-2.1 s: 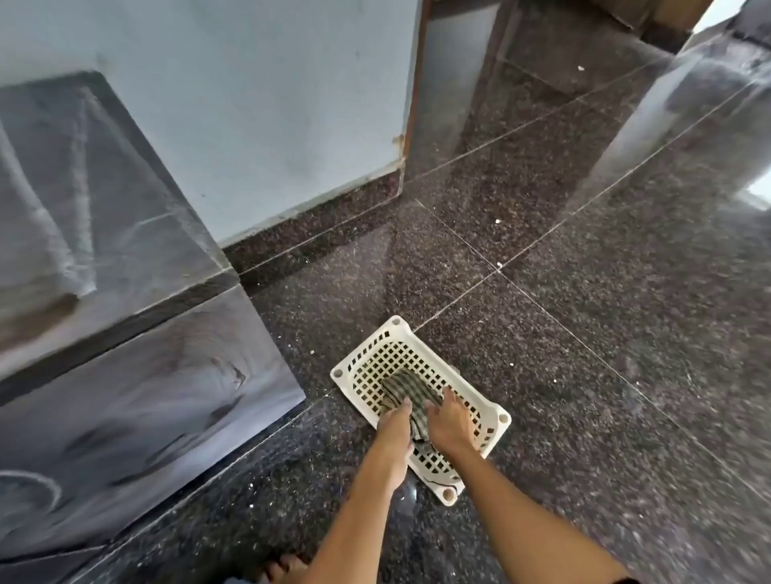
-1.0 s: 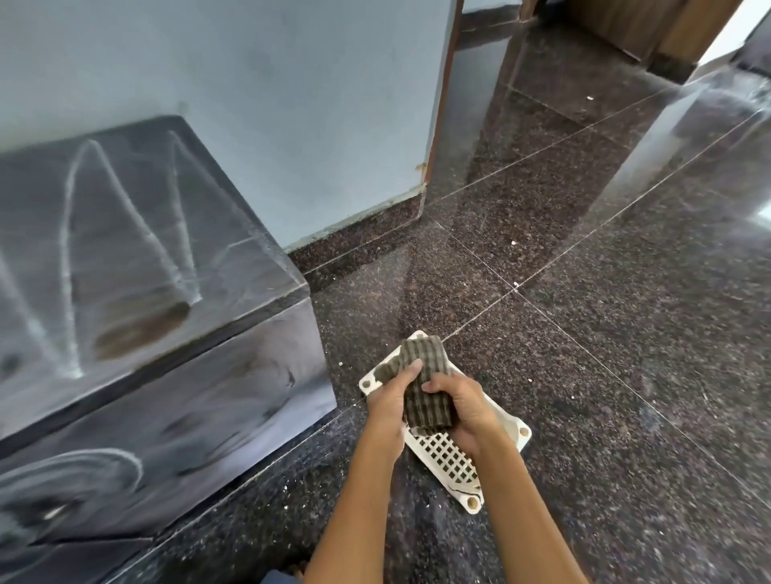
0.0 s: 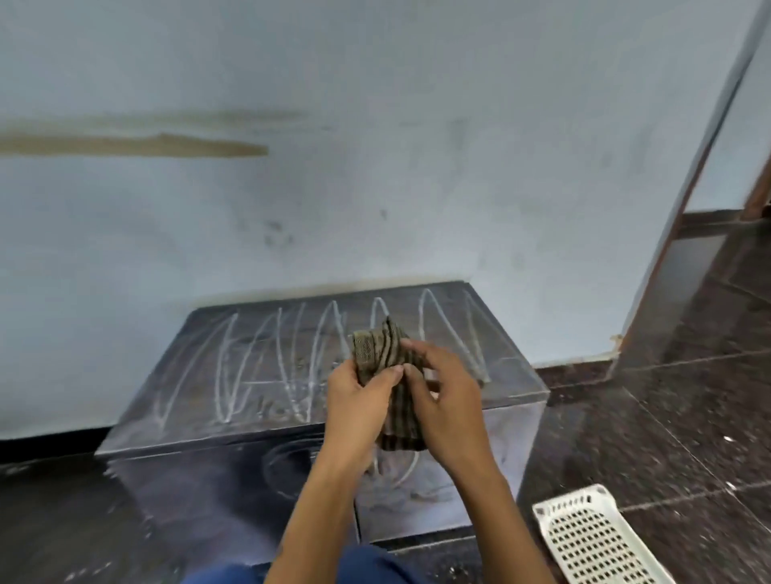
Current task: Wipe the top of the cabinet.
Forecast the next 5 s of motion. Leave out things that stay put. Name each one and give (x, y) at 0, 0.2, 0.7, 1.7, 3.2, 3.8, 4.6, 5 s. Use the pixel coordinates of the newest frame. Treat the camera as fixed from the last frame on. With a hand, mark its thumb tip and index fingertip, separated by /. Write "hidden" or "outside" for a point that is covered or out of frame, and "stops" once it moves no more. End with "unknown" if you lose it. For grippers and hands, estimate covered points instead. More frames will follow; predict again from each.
striped olive-brown rag: (390, 376) (315, 392) (222, 410) (178, 402) (156, 407) (168, 415) (155, 396) (153, 390)
left hand: (399, 365)/(404, 353) (314, 373)/(336, 381) (180, 391)/(192, 395) (56, 375)/(100, 387) (121, 397)/(142, 406) (144, 420)/(132, 410) (131, 431)/(125, 414) (121, 414)/(132, 407)
right hand: (408, 364)/(400, 337) (331, 375)/(320, 352) (266, 374)/(254, 352) (182, 394)/(176, 376) (132, 452)/(142, 414) (159, 458)/(163, 431) (135, 419)/(147, 397) (132, 413)/(144, 383)

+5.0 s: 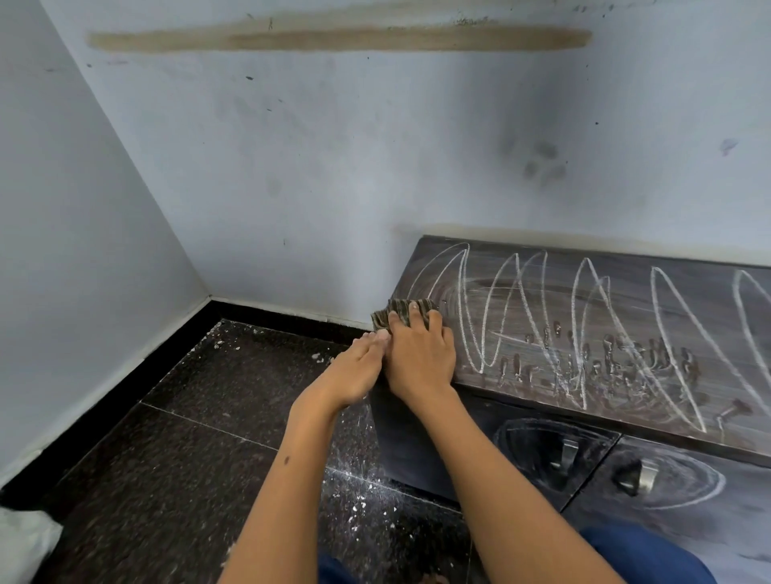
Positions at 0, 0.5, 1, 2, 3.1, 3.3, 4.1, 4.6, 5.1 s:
striped olive-brown rag: (405, 315) (406, 308) (407, 309) (410, 312) (419, 342) (414, 308) (411, 307) (419, 316) (437, 328)
left hand: (383, 332)/(381, 324) (384, 320)/(387, 321) (383, 315)/(387, 315) (390, 314)/(392, 310) (394, 317)/(385, 307) (401, 321)/(396, 313) (387, 313)/(370, 302) (391, 320)/(376, 305) (418, 313)/(403, 297)
right hand: (388, 333)/(395, 305) (390, 322)/(397, 298) (387, 325)/(396, 301) (396, 333)/(401, 306) (390, 394)/(403, 357) (401, 324)/(407, 296) (384, 334)/(393, 302) (402, 345)/(410, 318) (408, 370)/(426, 320)

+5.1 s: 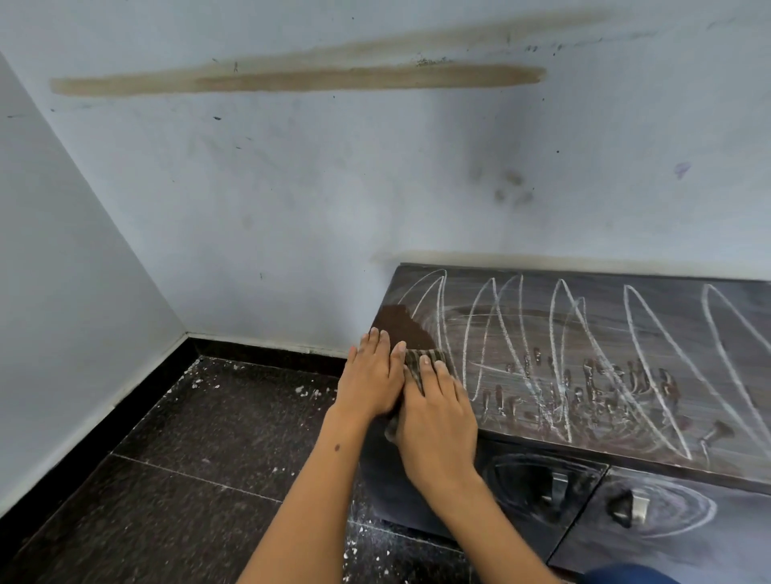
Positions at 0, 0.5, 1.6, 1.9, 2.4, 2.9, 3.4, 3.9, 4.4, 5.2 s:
striped olive-brown rag: (417, 362) (425, 353) (429, 329) (427, 328) (418, 303) (387, 291) (384, 281) (389, 270) (403, 270) (437, 266)
left hand: (396, 347)/(382, 330) (396, 353)/(384, 323) (404, 349)/(392, 317) (404, 348)/(392, 315) (403, 346)/(393, 315) (405, 347)/(392, 313) (404, 346)/(392, 312) (404, 346)/(392, 312) (419, 335)/(404, 305) (417, 335)/(405, 304)
right hand: (389, 410)/(405, 355) (407, 388)/(417, 342) (414, 349)/(418, 318) (414, 346)/(419, 316) (412, 319)/(413, 296) (385, 304)/(372, 292) (387, 291)/(373, 278) (392, 284)/(383, 266) (406, 287)/(399, 267) (433, 281)/(433, 267)

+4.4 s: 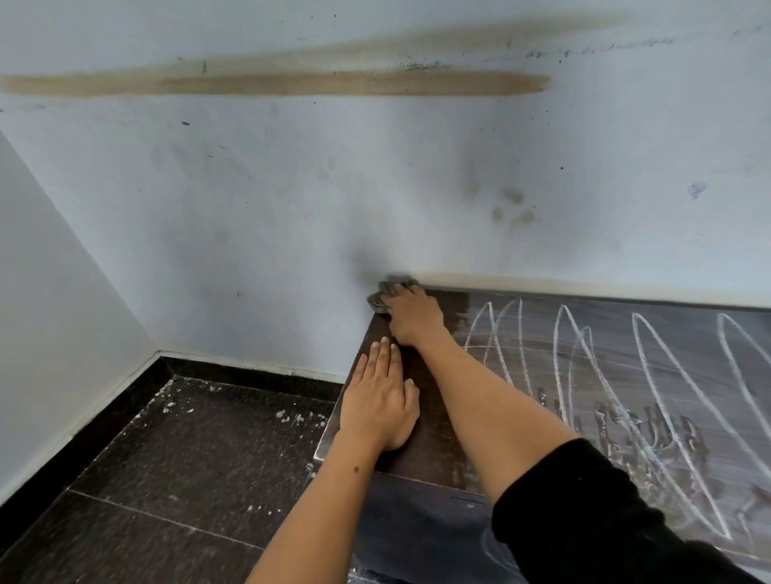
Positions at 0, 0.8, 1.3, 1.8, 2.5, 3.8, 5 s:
striped olive-brown rag: (392, 293) (428, 289) (441, 320) (445, 342) (448, 388) (441, 375) (466, 381)
left hand: (408, 371)/(392, 335) (406, 371)/(392, 333) (405, 370)/(392, 334) (406, 371)/(393, 334) (405, 374)/(390, 339) (408, 408)/(389, 370) (410, 390)/(378, 357)
right hand: (395, 311)/(387, 289) (425, 306)/(425, 289) (429, 339)/(434, 321) (425, 365)/(439, 332) (433, 414)/(438, 374) (427, 396)/(432, 363) (457, 402)/(458, 368)

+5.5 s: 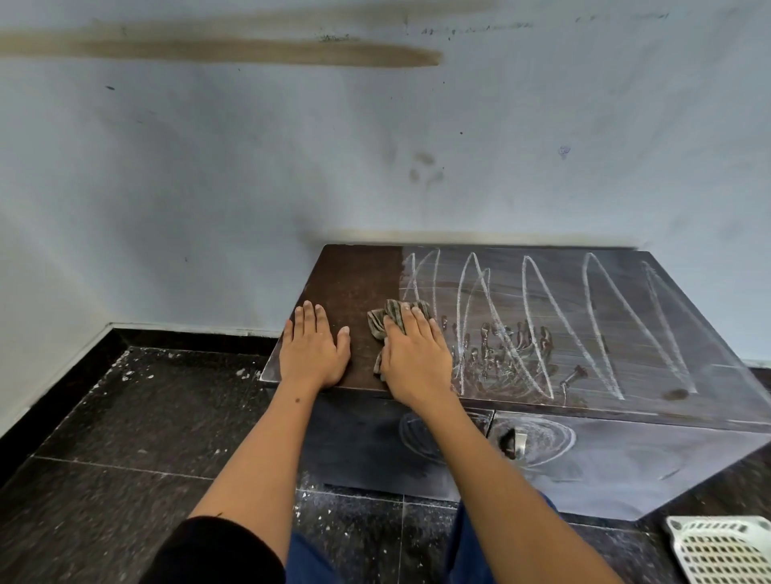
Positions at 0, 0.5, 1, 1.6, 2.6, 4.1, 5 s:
striped olive-brown rag: (394, 319) (400, 318) (405, 318) (429, 336) (431, 338) (408, 244) (384, 254)
left hand: (342, 325)/(314, 303) (341, 326)/(315, 304) (372, 326)/(346, 303) (371, 325)/(345, 302) (378, 328)/(361, 298) stops
right hand: (387, 335)/(390, 310) (395, 332)/(396, 309) (398, 334)/(401, 309) (421, 355)/(424, 325) (428, 358)/(427, 333) (387, 264)/(402, 235) (380, 271)/(380, 246)

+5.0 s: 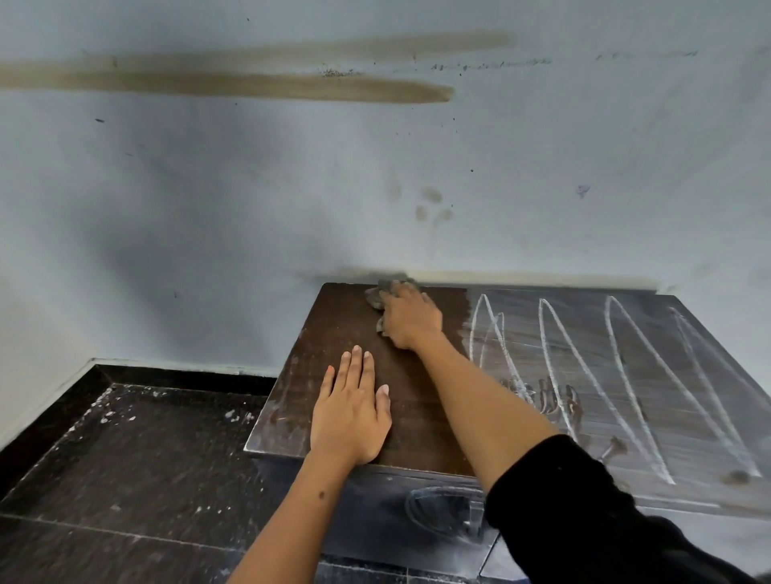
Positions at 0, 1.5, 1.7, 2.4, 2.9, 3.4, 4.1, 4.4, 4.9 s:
striped olive-brown rag: (388, 295) (302, 379) (335, 383) (455, 397) (467, 382) (475, 371) (483, 384) (478, 360) (477, 349)
left hand: (381, 380)/(365, 344) (260, 364)/(253, 348) (273, 352)/(263, 335) (417, 362)/(400, 335) (420, 364)/(400, 335) (430, 366)/(404, 335) stops
right hand: (383, 314)/(384, 286) (277, 424)/(280, 374) (251, 483)/(238, 454) (441, 415)/(442, 381) (458, 407)/(465, 367) (467, 395)/(472, 359) (469, 414)/(478, 376) (469, 386)/(475, 353) (467, 370)/(470, 342)

